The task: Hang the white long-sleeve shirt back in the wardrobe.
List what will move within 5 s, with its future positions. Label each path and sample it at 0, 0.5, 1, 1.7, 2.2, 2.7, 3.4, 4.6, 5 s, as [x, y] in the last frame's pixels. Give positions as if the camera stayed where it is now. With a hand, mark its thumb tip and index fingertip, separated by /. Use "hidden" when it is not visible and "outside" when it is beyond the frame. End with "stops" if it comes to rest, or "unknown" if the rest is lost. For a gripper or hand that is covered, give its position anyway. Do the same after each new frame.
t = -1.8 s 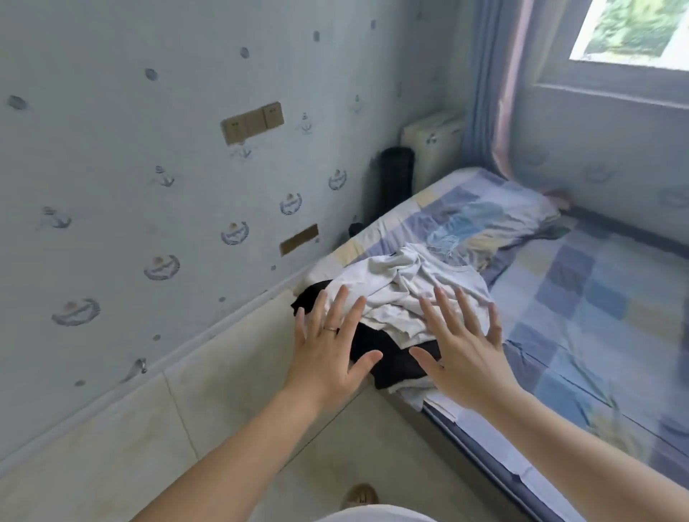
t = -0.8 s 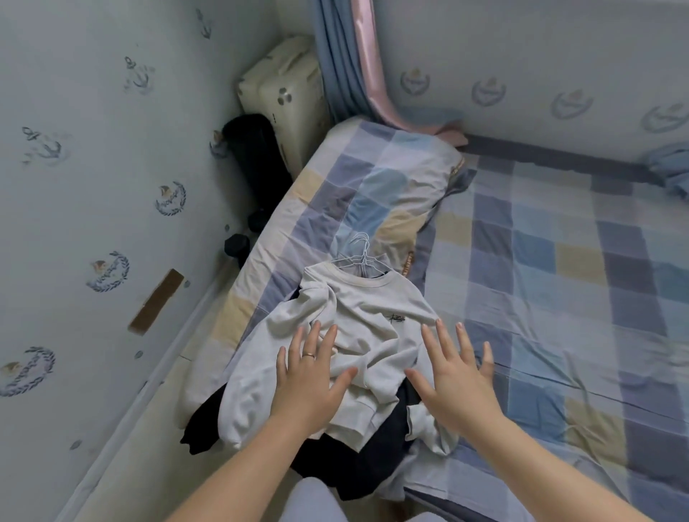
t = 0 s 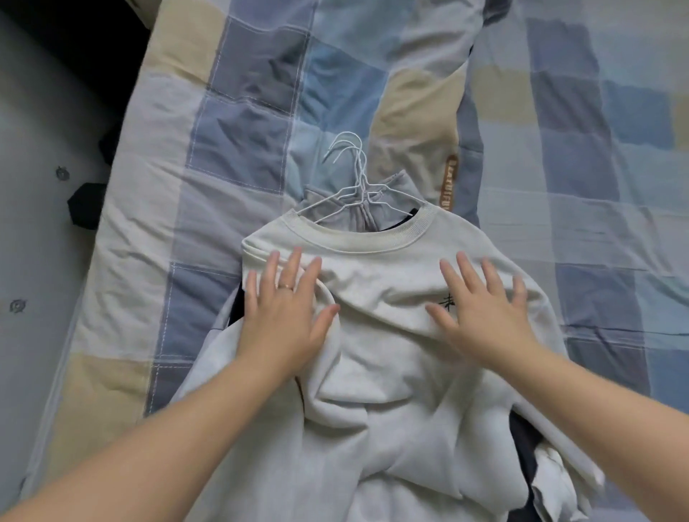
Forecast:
white long-sleeve shirt on a hanger: [377, 366] [378, 358] [408, 395] hidden hidden hidden hidden hidden hidden
left hand: [333, 301]/[315, 257] [290, 236]/[280, 207] [287, 251]/[293, 251] unknown
right hand: [429, 300]/[444, 257] [429, 257]/[438, 211] [508, 235]/[509, 247] unknown

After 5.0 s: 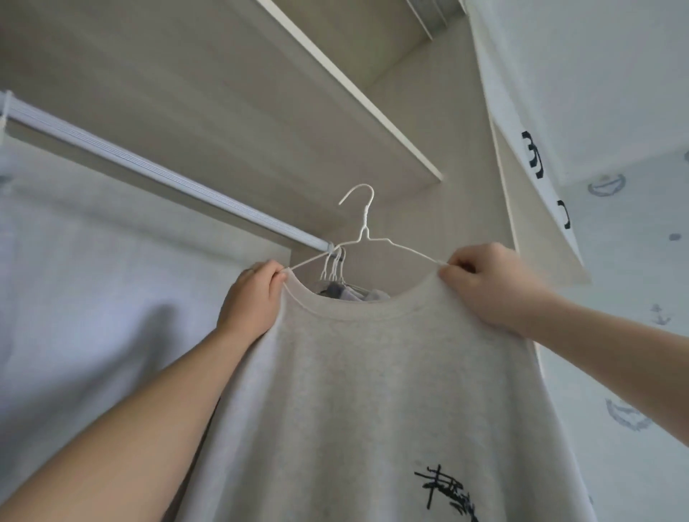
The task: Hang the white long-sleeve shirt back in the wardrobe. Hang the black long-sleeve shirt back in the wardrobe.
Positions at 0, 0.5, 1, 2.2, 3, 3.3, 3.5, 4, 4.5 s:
white long-sleeve shirt on a hanger: [371, 425] [270, 378] [258, 385] [331, 390] outside outside outside outside hidden
left hand: [279, 271]/[278, 282] [222, 272]/[214, 264] [221, 292]/[209, 278] [309, 322]/[290, 302] [368, 399]/[347, 347] outside outside unknown
right hand: [443, 266]/[450, 287] [327, 255]/[333, 275] [306, 276]/[313, 287] [331, 350]/[344, 294] [409, 442]/[416, 380] outside outside unknown

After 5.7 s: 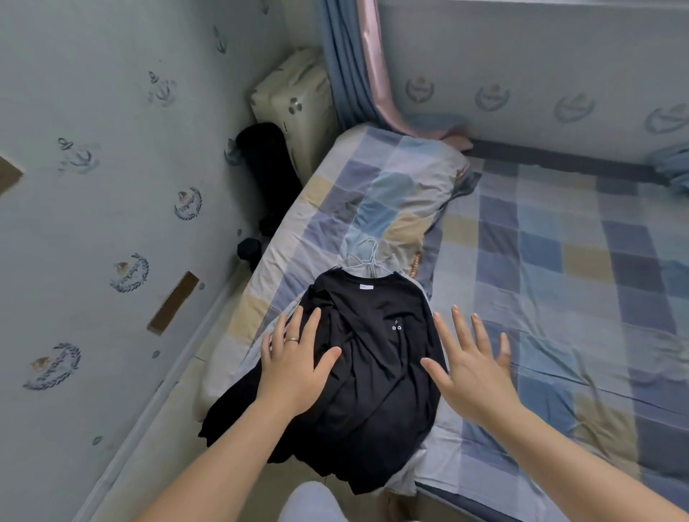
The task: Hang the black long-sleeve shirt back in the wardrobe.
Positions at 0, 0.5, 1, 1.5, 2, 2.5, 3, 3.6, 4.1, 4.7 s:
black long-sleeve shirt on a hanger: [361, 377] [361, 377] [361, 360] [364, 353] [358, 366] [349, 413] outside outside hidden hidden
left hand: [334, 344]/[314, 306] [316, 311]/[307, 294] [338, 287]/[333, 270] [332, 275]/[332, 275] [309, 292]/[310, 294] [234, 404]/[240, 402] outside outside unknown
right hand: [426, 355]/[439, 312] [387, 332]/[404, 311] [389, 295]/[401, 280] [399, 287]/[403, 274] [412, 289]/[413, 293] [378, 342]/[376, 345] outside outside unknown

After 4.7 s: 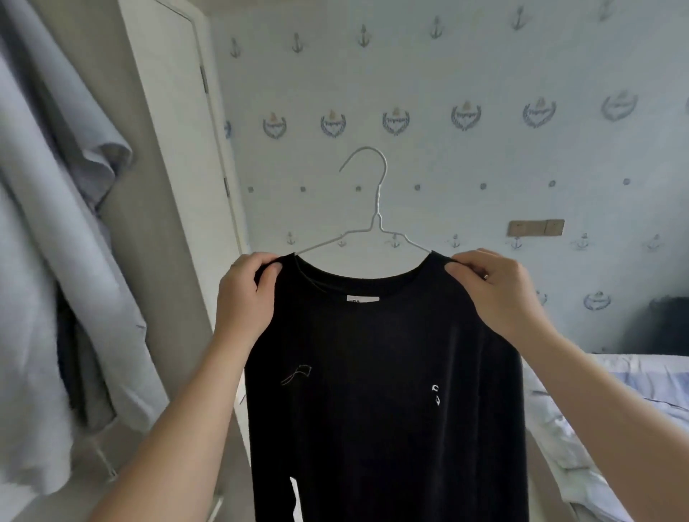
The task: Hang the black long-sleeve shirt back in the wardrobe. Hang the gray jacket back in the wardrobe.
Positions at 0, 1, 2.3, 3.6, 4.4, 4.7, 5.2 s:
black long-sleeve shirt on a hanger: [382, 404] outside outside outside outside stops
left hand: [275, 264]/[282, 259] outside outside outside [14, 63]/outside [194, 197]/[171, 139] [402, 319]/[391, 280]
right hand: [447, 264]/[444, 270] outside outside outside [103, 102]/[106, 55] [234, 212]/[237, 167] [415, 320]/[424, 282]

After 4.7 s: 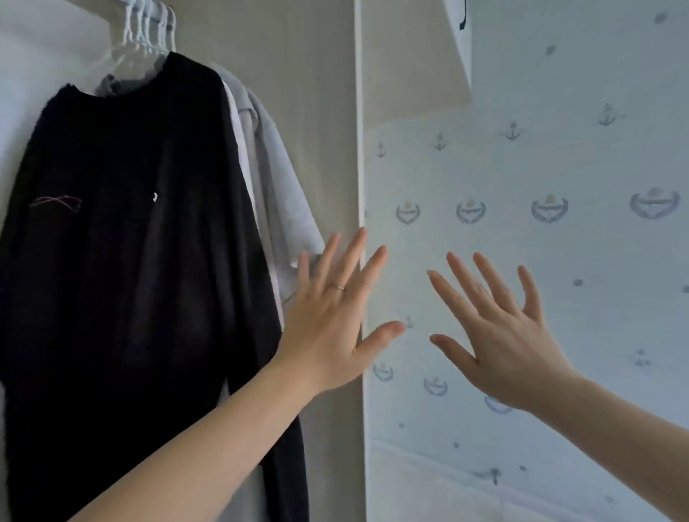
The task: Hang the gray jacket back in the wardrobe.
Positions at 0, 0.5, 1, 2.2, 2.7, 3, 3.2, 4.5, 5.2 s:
left hand: [400, 317]/[380, 248] outside/[644, 455] outside outside outside outside outside outside outside
right hand: [434, 334]/[437, 276] outside outside outside outside outside outside outside outside

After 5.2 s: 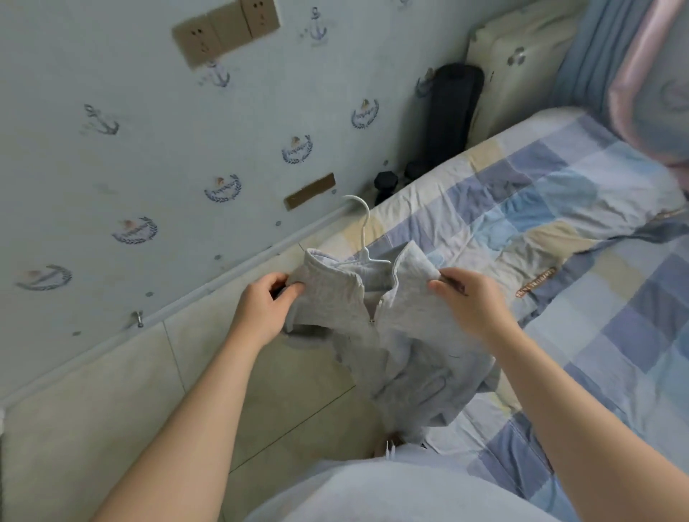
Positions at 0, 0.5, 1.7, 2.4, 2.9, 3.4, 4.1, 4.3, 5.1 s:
gray zip jacket on a hanger: [393, 344] [259, 444] outside hidden hidden hidden hidden hidden hidden
left hand: [299, 283]/[297, 285] [102, 472]/[99, 474] unknown
right hand: [431, 282]/[434, 287] [273, 453]/[274, 463] unknown

